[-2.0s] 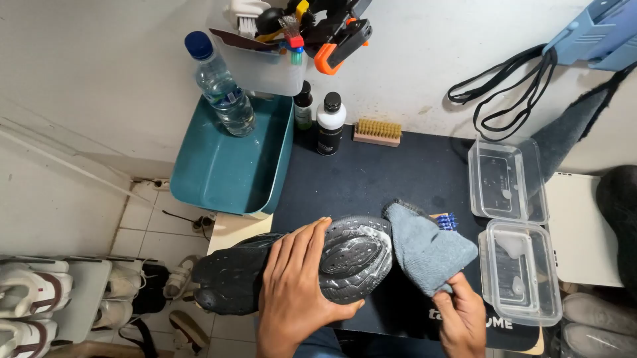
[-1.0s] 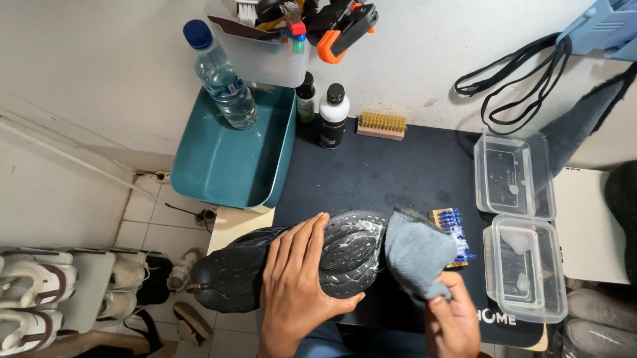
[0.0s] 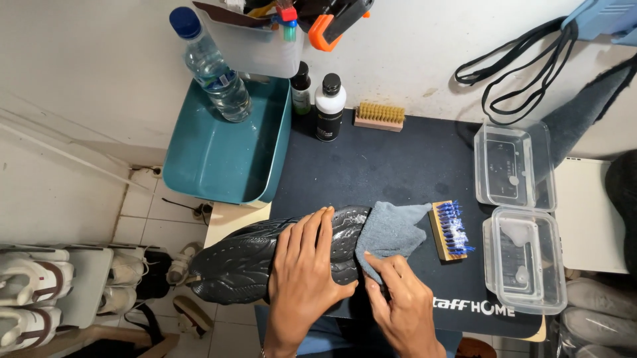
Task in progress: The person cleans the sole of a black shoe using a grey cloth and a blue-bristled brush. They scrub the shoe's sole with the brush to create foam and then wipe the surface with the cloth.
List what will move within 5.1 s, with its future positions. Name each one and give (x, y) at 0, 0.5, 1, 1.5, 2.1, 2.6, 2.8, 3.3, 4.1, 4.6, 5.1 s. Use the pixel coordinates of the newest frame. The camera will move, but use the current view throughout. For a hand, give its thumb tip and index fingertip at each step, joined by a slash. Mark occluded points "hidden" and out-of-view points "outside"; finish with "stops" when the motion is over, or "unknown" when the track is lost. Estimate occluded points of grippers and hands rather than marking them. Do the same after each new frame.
grey cloth with yellow stripe: (391, 237) (399, 234) (391, 238) (388, 211) (401, 229) (393, 218) (395, 224) (398, 248) (399, 241) (395, 242) (394, 233)
left hand: (361, 274)/(330, 210) (354, 277)/(328, 208) (356, 282)/(329, 211) stops
right hand: (373, 275)/(365, 255) (391, 253)/(389, 232) (390, 270)/(377, 259) (365, 230)/(352, 221) (393, 242)/(392, 227) (370, 235)/(369, 211) (373, 249)/(371, 228) (401, 253)/(408, 228) (401, 259)/(398, 235) (372, 271)/(371, 249) (392, 237)/(398, 213)

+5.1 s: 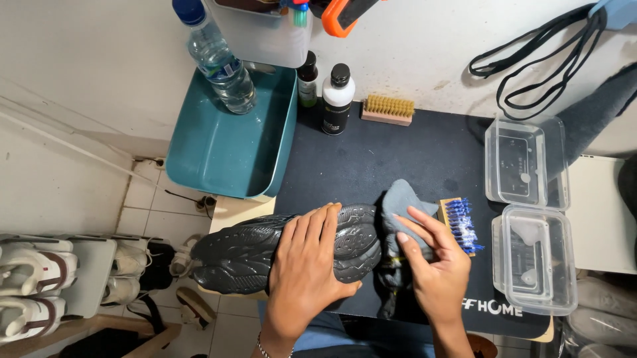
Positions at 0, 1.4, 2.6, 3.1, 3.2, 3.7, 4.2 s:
grey cloth with yellow stripe: (404, 231) (410, 249) (397, 241) (397, 235) (400, 230) (401, 244) (398, 224)
right hand: (401, 235)/(409, 210) (417, 260)/(429, 234) (382, 271)/(383, 234) (395, 248)/(407, 212) (388, 252)/(394, 220) (411, 247)/(415, 217) (387, 246)/(372, 222)

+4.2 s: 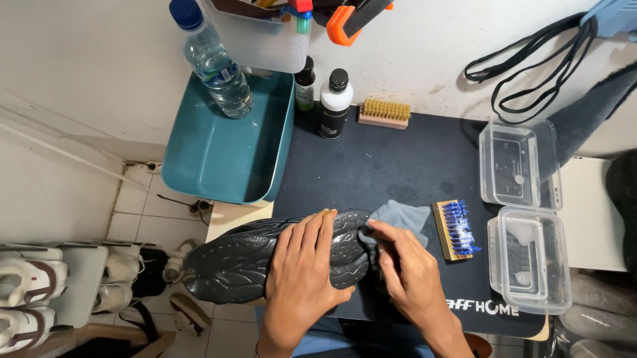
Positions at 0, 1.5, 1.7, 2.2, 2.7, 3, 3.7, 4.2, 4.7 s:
black split-toe shoe: (281, 257) (282, 255) (287, 256) (316, 253) (319, 252) (317, 254) (318, 256) (339, 261) (342, 256)
grey cloth with yellow stripe: (396, 227) (433, 140) stops
blue-bristled wooden brush: (455, 230) (455, 230) (456, 229) (465, 246) (588, 273) (541, 259) (565, 264) (540, 262) (543, 267)
left hand: (350, 283)/(334, 214) (352, 281)/(330, 208) (358, 286)/(338, 211) (385, 292)/(372, 211) (391, 287)/(378, 209) (387, 294)/(378, 210) (343, 291)/(355, 223) (357, 298)/(380, 234) (388, 307)/(381, 220)
right hand: (387, 249)/(372, 225) (451, 233)/(491, 193) (436, 251)/(481, 209) (469, 261)/(536, 220) (617, 261)/outside (531, 248)/(557, 235) (558, 251)/(588, 234) (529, 253)/(554, 234) (534, 258)/(561, 238)

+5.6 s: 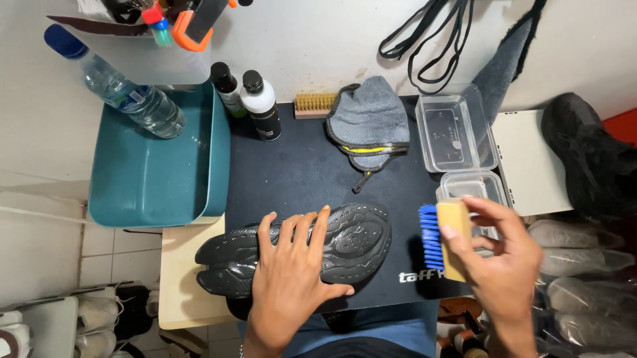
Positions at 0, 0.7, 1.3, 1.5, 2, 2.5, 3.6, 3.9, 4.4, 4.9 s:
blue-bristled wooden brush: (446, 240) (373, 237) (382, 240) (390, 215) (342, 220) (364, 204) (356, 211) (347, 222) (346, 226) (339, 234)
left hand: (351, 292)/(325, 208) (350, 287)/(320, 211) (350, 287)/(322, 214) (350, 287)/(321, 215) (349, 288)/(315, 214) (349, 279)/(314, 208) (342, 280)/(313, 209) (336, 277)/(312, 210) (337, 278)/(313, 213) (329, 269)/(314, 215)
right hand: (446, 230)/(465, 199) (368, 233)/(374, 204) (376, 229)/(382, 202) (384, 201)/(398, 179) (330, 212)/(338, 188) (350, 192)/(362, 174) (365, 227)/(350, 204) (332, 241)/(337, 213) (330, 244)/(334, 222) (322, 252)/(324, 231)

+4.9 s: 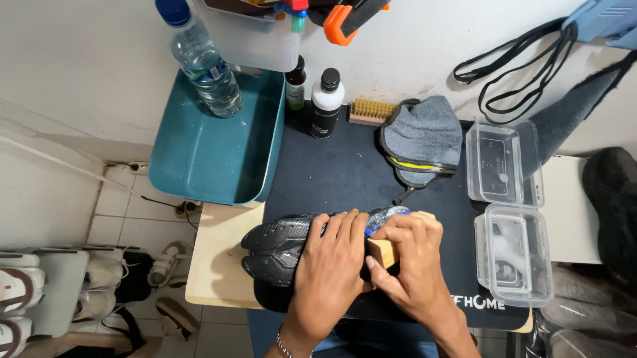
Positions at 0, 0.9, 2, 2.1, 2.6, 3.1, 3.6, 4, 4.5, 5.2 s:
blue-bristled wooden brush: (391, 243) (402, 208) (403, 224) (396, 229) (397, 231) (367, 230) (361, 225) (377, 225) (385, 240) (361, 233)
left hand: (366, 275)/(366, 219) (355, 289)/(334, 228) (356, 287)/(335, 227) (356, 286)/(336, 227) (356, 286)/(335, 227) (357, 284)/(335, 221) (356, 281)/(332, 212) (356, 286)/(332, 211) (355, 287)/(334, 214) (351, 277)/(332, 216)
right hand: (371, 257)/(376, 236) (393, 210)/(391, 193) (391, 225)/(393, 213) (383, 232)/(385, 217) (384, 234)/(386, 219) (354, 238)/(348, 210) (347, 234)/(339, 198) (363, 229)/(361, 200) (370, 246)/(374, 229) (344, 239)/(342, 205)

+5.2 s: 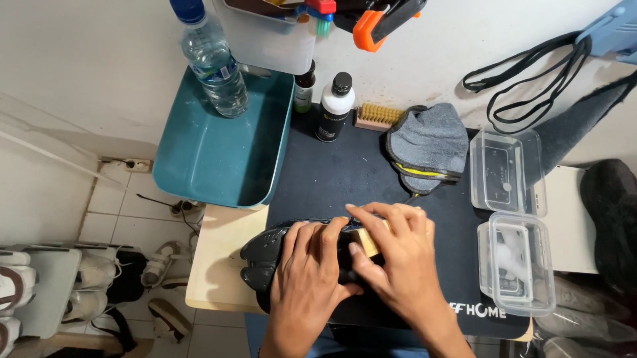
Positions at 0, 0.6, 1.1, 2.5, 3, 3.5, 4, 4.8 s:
blue-bristled wooden brush: (370, 239) (404, 222) (419, 229) (386, 255) (378, 260) (378, 258) (385, 224) (376, 241)
left hand: (357, 282)/(341, 221) (362, 293)/(345, 224) (363, 295)/(343, 227) (360, 291)/(347, 230) (365, 287)/(346, 226) (362, 288)/(343, 224) (363, 292)/(345, 210) (363, 288)/(345, 204)
right hand: (353, 245)/(350, 210) (390, 223)/(389, 197) (409, 229)/(411, 216) (370, 254)/(373, 243) (362, 257)/(366, 247) (361, 256)/(364, 246) (372, 228)/(367, 213) (360, 240)/(362, 229)

